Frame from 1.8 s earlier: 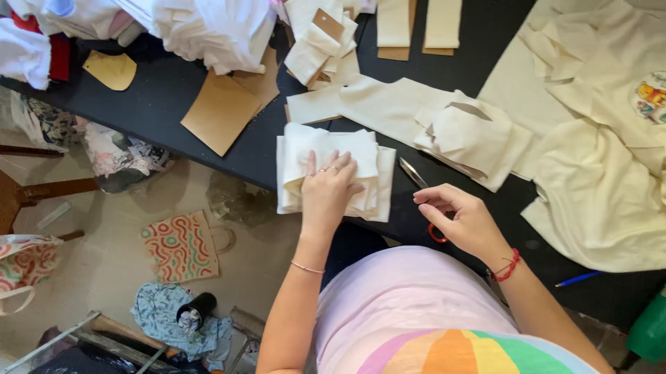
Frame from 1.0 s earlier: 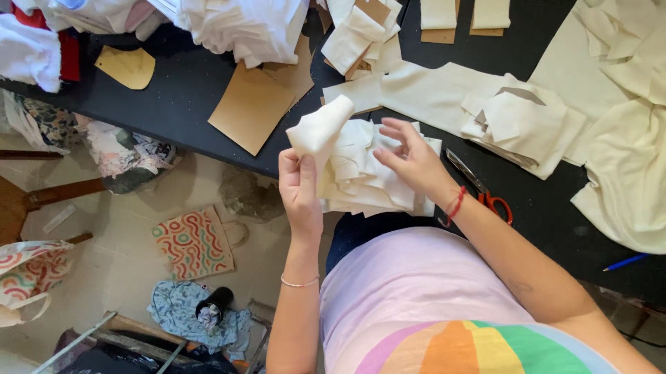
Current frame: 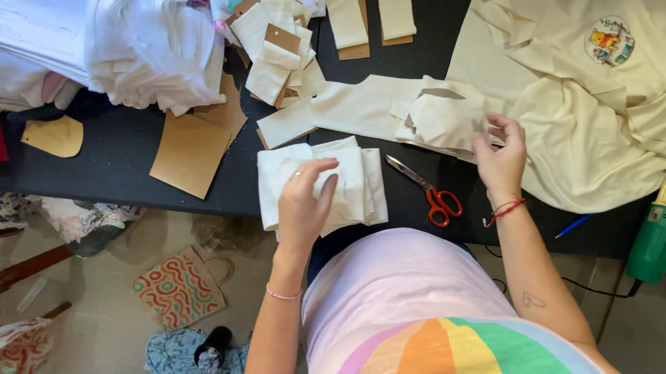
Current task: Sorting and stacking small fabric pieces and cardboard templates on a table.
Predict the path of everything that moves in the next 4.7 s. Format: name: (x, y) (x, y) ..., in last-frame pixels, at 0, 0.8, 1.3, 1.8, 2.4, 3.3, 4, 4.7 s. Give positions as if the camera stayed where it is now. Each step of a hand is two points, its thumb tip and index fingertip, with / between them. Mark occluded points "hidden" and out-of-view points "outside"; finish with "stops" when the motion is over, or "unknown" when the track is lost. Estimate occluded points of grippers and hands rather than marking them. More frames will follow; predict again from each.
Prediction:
folded white fabric piece: (297, 179) (297, 179) (297, 179) (297, 179) (297, 179) (297, 179) (305, 185) (265, 201)
thick stack of off-white fabric pieces: (325, 187) (325, 187) (325, 187) (325, 187) (325, 187) (325, 187) (326, 191) (291, 200)
long cream fabric piece: (359, 107) (374, 102) (362, 110) (358, 105) (397, 115) (440, 148) (494, 146) (462, 147)
stack of folded cream fabric: (447, 119) (473, 108) (464, 108) (459, 115) (521, 161) (453, 155) (495, 157) (463, 158)
left hand: (338, 177)/(339, 165) (386, 110)/(376, 103) (348, 116)/(321, 80) (382, 118)/(388, 93) (378, 101)/(378, 92) (373, 198)/(372, 186) (270, 195)/(279, 190) (270, 240)/(245, 219)
right hand: (477, 136)/(490, 117) (382, 140)/(392, 117) (481, 131)/(485, 121) (463, 137)/(476, 135) (537, 145)/(536, 136) (463, 132)/(465, 97) (515, 166)/(523, 159) (479, 157)/(476, 128)

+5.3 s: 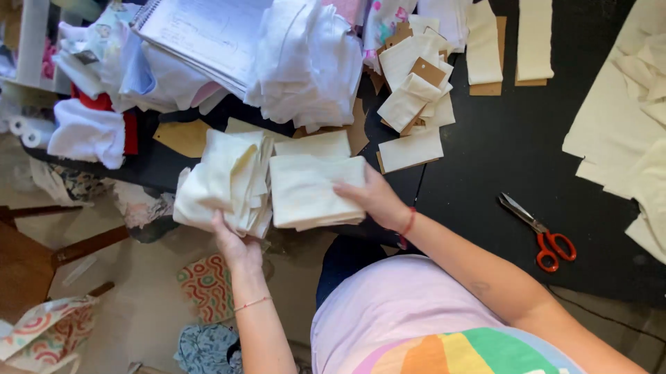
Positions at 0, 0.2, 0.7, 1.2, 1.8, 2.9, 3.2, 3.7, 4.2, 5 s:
folded white fabric piece: (211, 182) (219, 180) (224, 180) (225, 171) stops
thick stack of off-white fabric pieces: (229, 182) (233, 182) (242, 171) (247, 167) stops
small white fabric rectangle: (410, 151) (410, 151) (410, 149) (460, 140) (465, 182) (470, 183) stops
brown cardboard template: (381, 162) (381, 162) (381, 162) (411, 153) (437, 173) (450, 185) (454, 189) stops
small white fabric rectangle: (408, 102) (408, 102) (408, 102) (408, 102) (408, 102) (480, 193) (485, 183) (562, 158) (528, 160) (431, 211)
brown cardboard template: (428, 72) (428, 72) (428, 72) (428, 72) (428, 72) (428, 72) (428, 72) (454, 125) (488, 147) (410, 194)
left hand: (218, 202)/(224, 202) (223, 208)/(226, 205) (243, 212)/(209, 220) (400, 165)/(396, 147) (438, 171)/(431, 156) (481, 183)/(484, 174) (436, 129)/(428, 114) (469, 136)/(456, 131) (511, 175)/(498, 166) (421, 215)/(426, 226)
right hand: (332, 186)/(342, 165) (334, 193)/(343, 176) (424, 154)/(446, 133) (466, 147)/(476, 143) (480, 178)/(483, 167) (494, 191)/(488, 149) (492, 180)/(492, 170) (570, 156)/(578, 148) (541, 151)/(545, 138) (442, 212)/(439, 210)

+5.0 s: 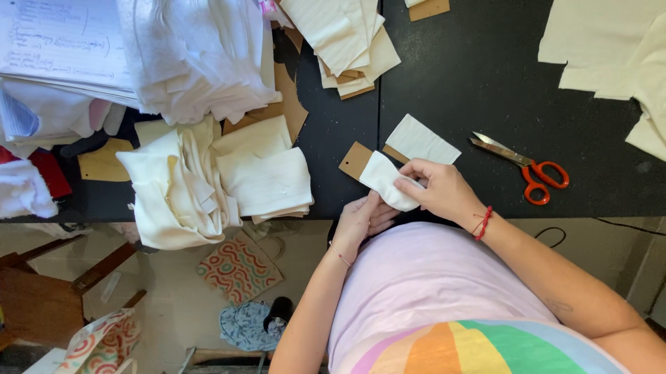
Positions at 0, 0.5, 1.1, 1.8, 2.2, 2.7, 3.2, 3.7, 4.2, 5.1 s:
small white fabric rectangle: (389, 182) (378, 192) (377, 171) (384, 161) stops
brown cardboard template: (364, 166) (377, 165) (393, 163) (412, 169) stops
small white fabric rectangle: (328, 29) (328, 29) (328, 29) (337, 22) (398, 124) (517, 86) (490, 76) (438, 89) (440, 89) (444, 90)
brown cardboard template: hidden hidden hidden outside outside outside (481, 113) stops
small white fabric rectangle: hidden hidden hidden hidden hidden outside outside outside (444, 40) (454, 125)
brown cardboard template: hidden hidden hidden hidden hidden hidden outside outside outside (432, 90)
left hand: (379, 188)/(392, 195) (335, 172)/(352, 159) (354, 172)/(362, 160) (311, 16)/(303, 8) (380, 124)/(379, 105) outside (413, 67)/(409, 47) (363, 57)/(347, 52) (432, 98)/(417, 88) (435, 117)/(442, 108)
right hand: (398, 183)/(396, 179) (388, 192)/(383, 182) (423, 162)/(426, 150) (421, 158)/(422, 153) (399, 129)/(392, 111) (521, 101)/(524, 105) (503, 88)/(502, 73) (453, 107)/(466, 76) (423, 70)/(418, 66) (444, 139)/(439, 121)

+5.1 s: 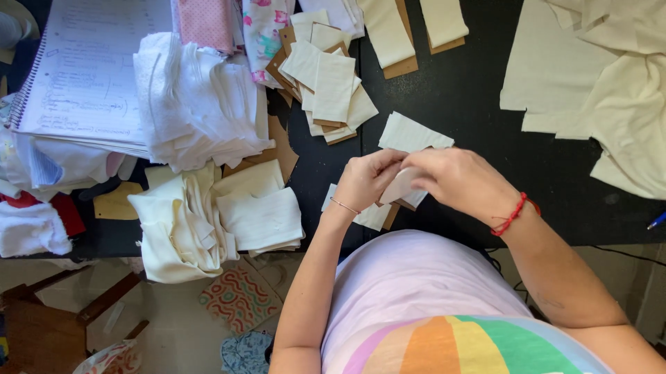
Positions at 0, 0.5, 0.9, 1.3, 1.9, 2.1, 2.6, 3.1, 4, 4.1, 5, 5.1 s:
small white fabric rectangle: (402, 184) (415, 216) (430, 195) (404, 183) (397, 181) stops
brown cardboard template: (392, 151) (419, 179) (398, 223) (367, 166) stops
small white fabric rectangle: (333, 88) (333, 88) (333, 88) (333, 88) (345, 90) (391, 139) (398, 184) (323, 230) (362, 214) stops
brown cardboard template: (329, 123) (329, 123) (329, 123) (329, 123) (340, 74) (398, 115) (424, 144) (367, 211) (365, 203) (359, 200) (360, 193) (360, 193)
small white fabric rectangle: (302, 64) (302, 64) (302, 64) (302, 64) (302, 64) (302, 64) (302, 64) (302, 64) (302, 64) (302, 64) (225, 92) (219, 102)
brown cardboard template: hidden hidden hidden hidden hidden (322, 100) (322, 100) (322, 100) hidden hidden (307, 88) (320, 112)
left hand: (404, 165)/(410, 157) (398, 176)/(407, 167) (415, 214)/(411, 185) (367, 162)/(362, 150) (336, 98)/(326, 101) (375, 130)/(376, 114) (384, 186)/(381, 189) (325, 228)/(321, 227) (358, 126)/(346, 116) (355, 106)/(333, 92) (209, 109)/(213, 109) (199, 124)/(203, 123)
right hand: (412, 184)/(407, 168) (413, 212)/(413, 212) (431, 184)/(438, 161) (423, 189)/(425, 175) (421, 166)/(419, 152) (413, 147)/(418, 119) (448, 132)/(446, 125) (384, 201)/(388, 196) (380, 224)/(392, 212) (382, 209)/(396, 208) (333, 90)/(339, 84) (346, 95)/(346, 103)

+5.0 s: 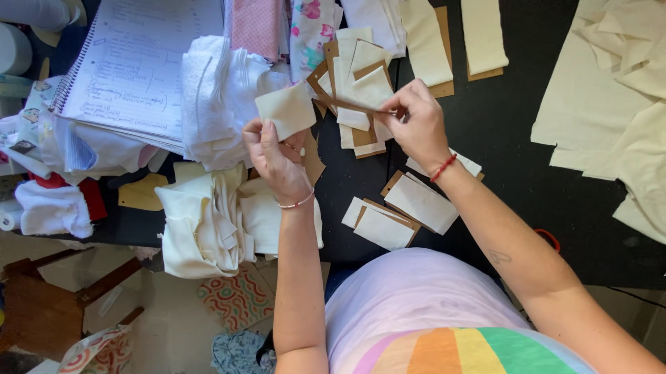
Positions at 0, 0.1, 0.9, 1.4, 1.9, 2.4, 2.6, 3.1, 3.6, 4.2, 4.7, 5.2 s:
small white fabric rectangle: (286, 111) (280, 120) (372, 244) (350, 242) (381, 217) stops
brown cardboard template: (349, 106) (361, 133) (376, 276) (383, 254) (387, 246) (401, 243) stops
small white fabric rectangle: (369, 88) (369, 88) (369, 88) (369, 88) (369, 88) (391, 97) (421, 162) (465, 185) (481, 179) (451, 219) (457, 213) (452, 210)
long folded cardboard template: hidden hidden (388, 87) (388, 87) (388, 87) (388, 87) (388, 87) (401, 122) (427, 183) (449, 195) (447, 196) (437, 195)
left hand: (262, 123)/(265, 122) (252, 136)/(254, 134) (361, 218)/(370, 215) (355, 237)/(351, 232) (376, 158)/(381, 155) (387, 109)/(384, 107) (432, 169)/(429, 157) (382, 108)/(384, 108) (380, 191)/(388, 211) (438, 223)/(432, 170) (443, 240)/(425, 174) (441, 239)/(422, 173)
right hand: (375, 112)/(383, 107) (391, 119)/(390, 128) (393, 222)/(363, 232) (395, 245)/(391, 226) (403, 238)/(421, 227) (426, 181)/(437, 160) (428, 168)/(427, 146) (480, 181)/(482, 171) (496, 174)/(485, 168) (441, 209)/(450, 191) (451, 206)/(456, 187) (445, 208)/(449, 188)

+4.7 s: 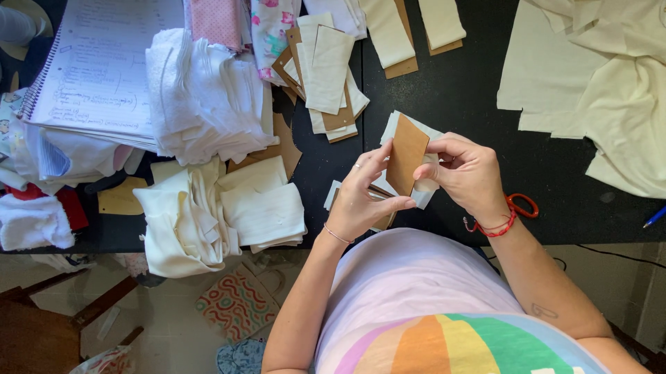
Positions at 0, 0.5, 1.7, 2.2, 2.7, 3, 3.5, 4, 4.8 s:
small white fabric rectangle: (427, 179) (419, 174) (416, 185) (384, 179) (401, 160) stops
long folded cardboard template: (407, 155) (397, 153) (392, 163) (334, 141) (393, 170) (395, 187) (394, 182) stops
small white fabric rectangle: (329, 70) (329, 70) (329, 70) (329, 70) (329, 70) (329, 70) (331, 59) (434, 163) (465, 139)
left hand: (413, 203)/(389, 140) (409, 200)/(385, 138) (395, 209)/(355, 163) (342, 202)/(318, 162) (366, 187)/(360, 161) (372, 169)/(375, 154) (336, 94)/(325, 92) (348, 97)/(324, 85) (326, 106)/(304, 99)
right hand: (415, 167)/(420, 150) (408, 168)/(411, 149) (413, 167)/(418, 151) (399, 182)/(402, 167) (424, 180)/(434, 155) (416, 186)/(419, 159) (414, 174)/(416, 162) (426, 154)/(430, 143) (469, 142)/(475, 133)

